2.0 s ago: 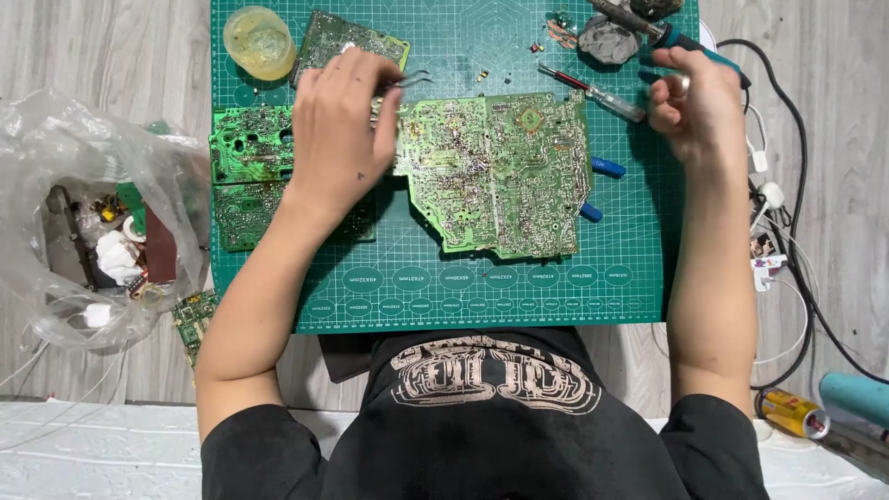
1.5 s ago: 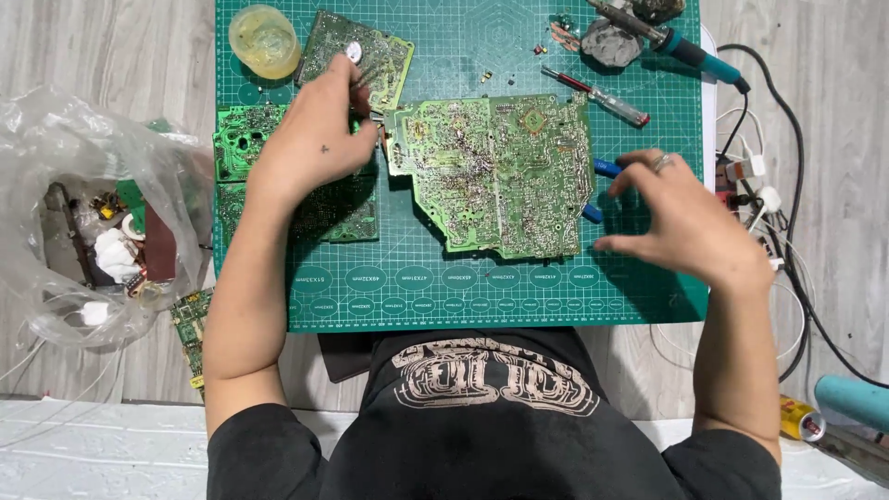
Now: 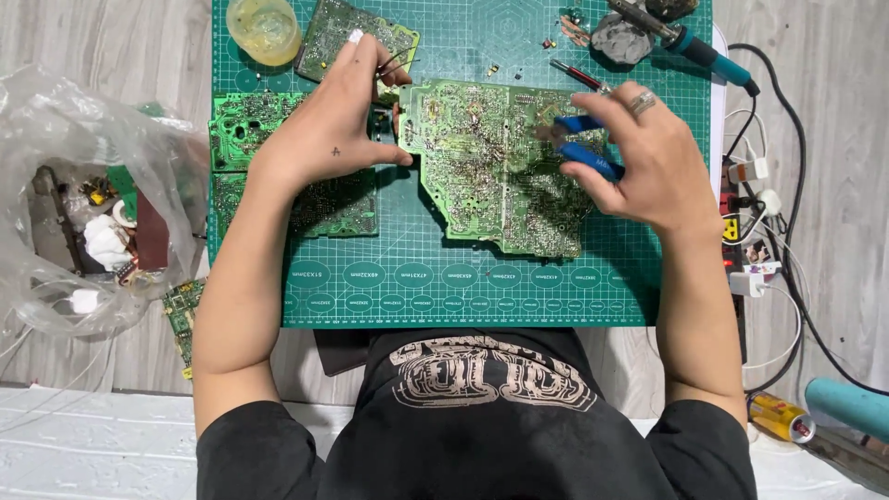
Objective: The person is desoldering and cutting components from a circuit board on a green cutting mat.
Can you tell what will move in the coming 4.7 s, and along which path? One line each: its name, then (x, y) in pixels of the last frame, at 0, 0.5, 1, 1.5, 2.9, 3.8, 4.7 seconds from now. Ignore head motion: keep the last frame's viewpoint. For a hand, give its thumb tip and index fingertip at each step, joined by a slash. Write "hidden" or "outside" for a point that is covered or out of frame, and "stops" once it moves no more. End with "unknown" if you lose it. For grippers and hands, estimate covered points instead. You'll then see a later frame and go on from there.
blue-handled flush cutters: (578, 144) (561, 167) (549, 174) (544, 171) (544, 172) (557, 161) (546, 173)
right hand: (563, 166)/(579, 98) (547, 187)/(566, 129) (539, 185)/(552, 135) (533, 183)/(548, 137) (535, 184)/(542, 150) (547, 166)/(558, 142) (535, 183)/(543, 148)

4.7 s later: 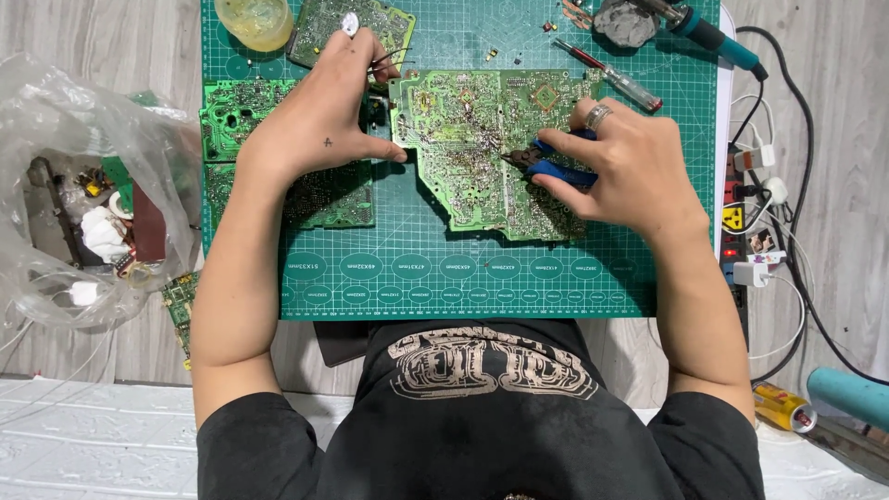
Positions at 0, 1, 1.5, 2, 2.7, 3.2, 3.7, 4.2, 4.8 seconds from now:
right hand: (533, 173)/(541, 137) (538, 172)/(545, 156) (545, 165)/(552, 154) (535, 176)/(549, 133) (538, 177)/(551, 162) (538, 172)/(556, 141) (533, 179)/(549, 141) stops

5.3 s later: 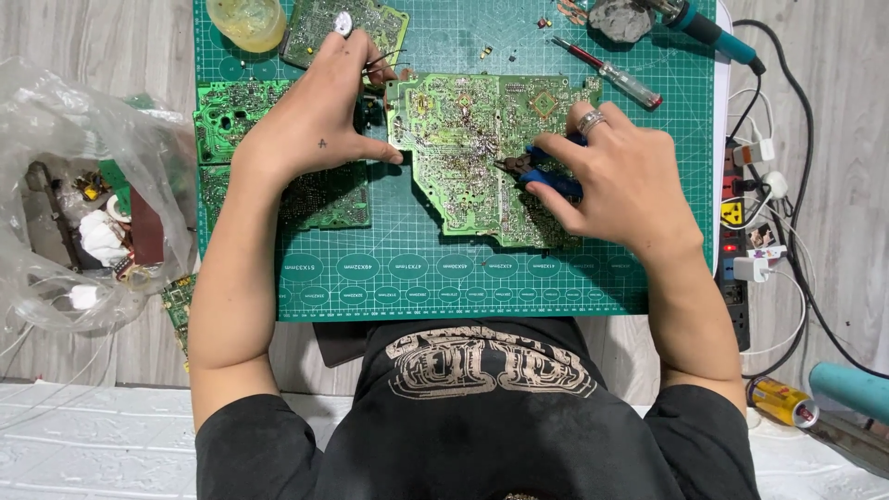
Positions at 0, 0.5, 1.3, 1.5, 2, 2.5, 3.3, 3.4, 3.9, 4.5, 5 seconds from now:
right hand: (527, 181)/(540, 142) (531, 179)/(545, 136) (525, 183)/(550, 155) (524, 188)/(557, 165) (533, 174)/(552, 152) (533, 174)/(546, 131) (527, 181)/(541, 146) (527, 182)/(543, 147) (530, 178)/(547, 150) (538, 178)/(546, 134) (538, 182)/(542, 142)

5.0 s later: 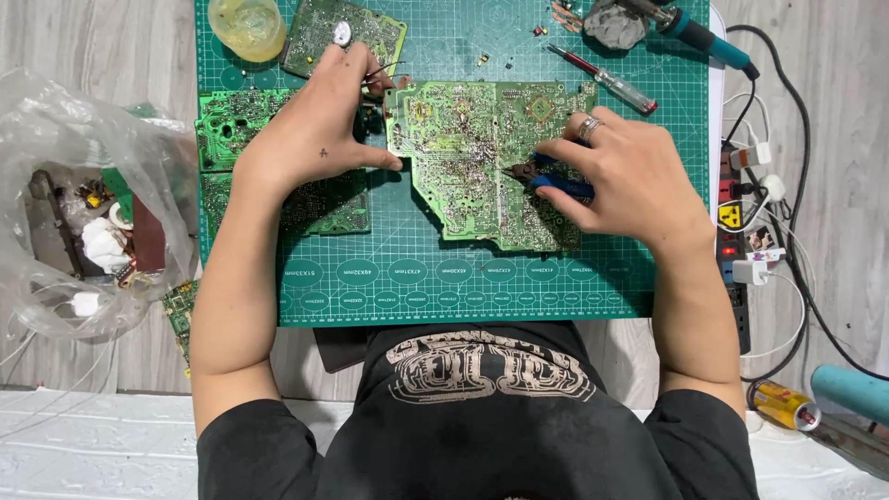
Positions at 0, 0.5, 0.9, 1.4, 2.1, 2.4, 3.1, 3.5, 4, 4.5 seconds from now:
blue-handled flush cutters: (545, 179) (571, 153) (549, 168) (545, 174) (545, 175) (547, 172) (544, 177) (544, 176) (555, 162) (544, 181)
right hand: (535, 187)/(538, 148) (552, 190)/(583, 131) (556, 189)/(544, 132) (529, 185)/(536, 142) (532, 185)/(542, 151) (535, 185)/(544, 146) (531, 188)/(540, 150) (533, 186)/(542, 154) (543, 172)/(549, 144) (528, 190)/(537, 149)

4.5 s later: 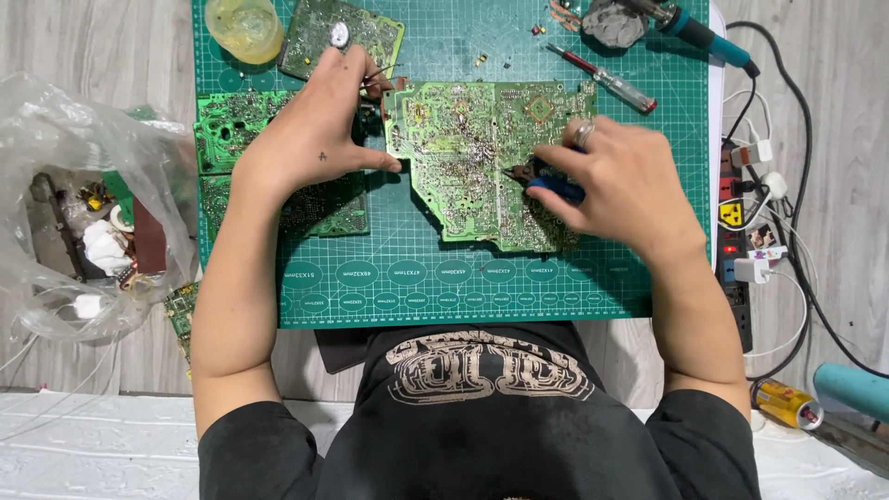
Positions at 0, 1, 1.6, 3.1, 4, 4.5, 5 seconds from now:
right hand: (527, 190)/(535, 149) (535, 175)/(547, 176) (532, 184)/(548, 147) (538, 173)/(552, 177) (528, 192)/(561, 173) (534, 187)/(545, 165) (529, 186)/(545, 151)

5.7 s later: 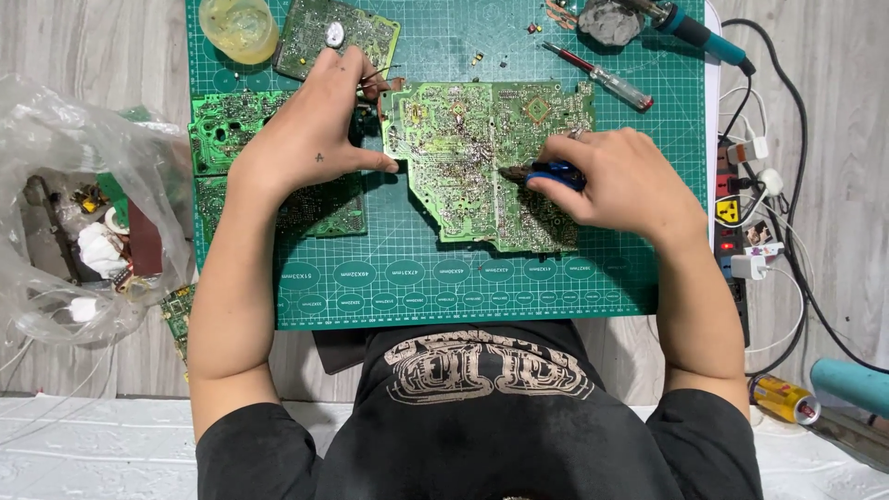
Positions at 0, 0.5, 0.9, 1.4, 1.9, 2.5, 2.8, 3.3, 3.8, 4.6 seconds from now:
right hand: (531, 183)/(550, 165) (533, 182)/(544, 146) (529, 185)/(551, 162) (528, 178)/(540, 143) (524, 180)/(538, 146) (527, 183)/(544, 156) (529, 181)/(542, 160) (528, 175)/(539, 174) (528, 172)/(542, 170) (536, 162)/(547, 196)

